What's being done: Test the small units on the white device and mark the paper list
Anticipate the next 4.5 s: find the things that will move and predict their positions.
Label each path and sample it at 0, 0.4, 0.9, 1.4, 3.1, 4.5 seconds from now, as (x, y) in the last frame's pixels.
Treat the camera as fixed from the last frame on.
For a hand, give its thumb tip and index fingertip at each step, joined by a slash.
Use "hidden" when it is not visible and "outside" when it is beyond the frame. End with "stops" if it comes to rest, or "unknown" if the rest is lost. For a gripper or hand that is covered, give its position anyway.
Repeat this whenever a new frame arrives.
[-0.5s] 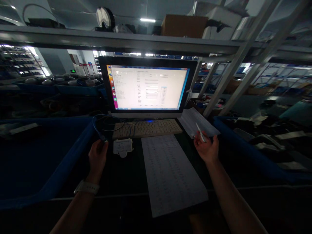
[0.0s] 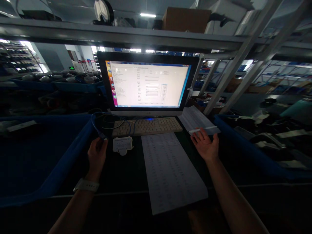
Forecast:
white pen: (197, 131) (198, 130) (196, 129) (199, 130) (192, 161) (168, 149)
printed paper list: (172, 171) (172, 171) (172, 171) (172, 171) (177, 145) (164, 146)
right hand: (216, 132)/(202, 129) (215, 132)/(201, 129) (213, 131)/(201, 129) (210, 132)/(202, 129) (190, 179)/(184, 167) (156, 153)/(160, 156)

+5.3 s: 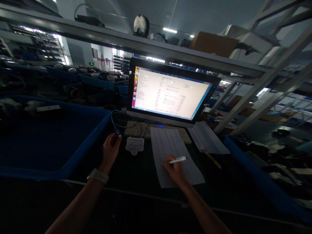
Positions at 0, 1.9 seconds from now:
small white unit with LED: (135, 145) outside
right hand: (164, 161)/(167, 166) outside

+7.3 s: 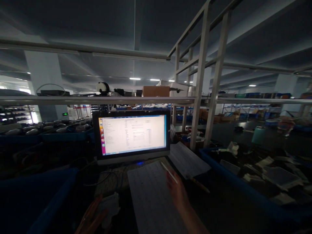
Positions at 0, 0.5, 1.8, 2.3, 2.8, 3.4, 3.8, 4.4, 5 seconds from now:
white pen: (169, 172) (167, 168) hidden hidden (161, 185) (156, 176) (163, 178) (162, 180) (168, 187)
right hand: (174, 173)/(170, 172) (179, 171)/(169, 167) (160, 207)/(152, 207) (159, 208)/(148, 207) (161, 188)/(160, 188) (160, 187)/(160, 174) (160, 186)/(162, 174) (162, 185)/(161, 180) (165, 183)/(165, 179)

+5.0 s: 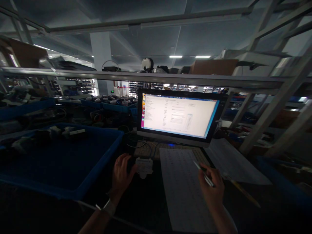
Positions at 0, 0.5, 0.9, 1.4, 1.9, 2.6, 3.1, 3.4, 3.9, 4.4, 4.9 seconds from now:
white pen: (204, 174) (204, 173) (203, 172) (204, 173) (228, 173) (285, 207) stops
blue cable with probe: (126, 150) (121, 158) (133, 154) (139, 155) (137, 157) (138, 158) stops
left hand: (134, 165)/(131, 158) (125, 161)/(121, 163) (136, 161)/(133, 156) (138, 160)/(138, 155) (137, 163)/(135, 158) stops
right hand: (200, 170)/(200, 166) (199, 171)/(197, 166) (200, 171)/(196, 166) (201, 171)/(197, 165) (220, 169)/(217, 162) (262, 198)/(263, 194) (262, 198)/(262, 195) stops

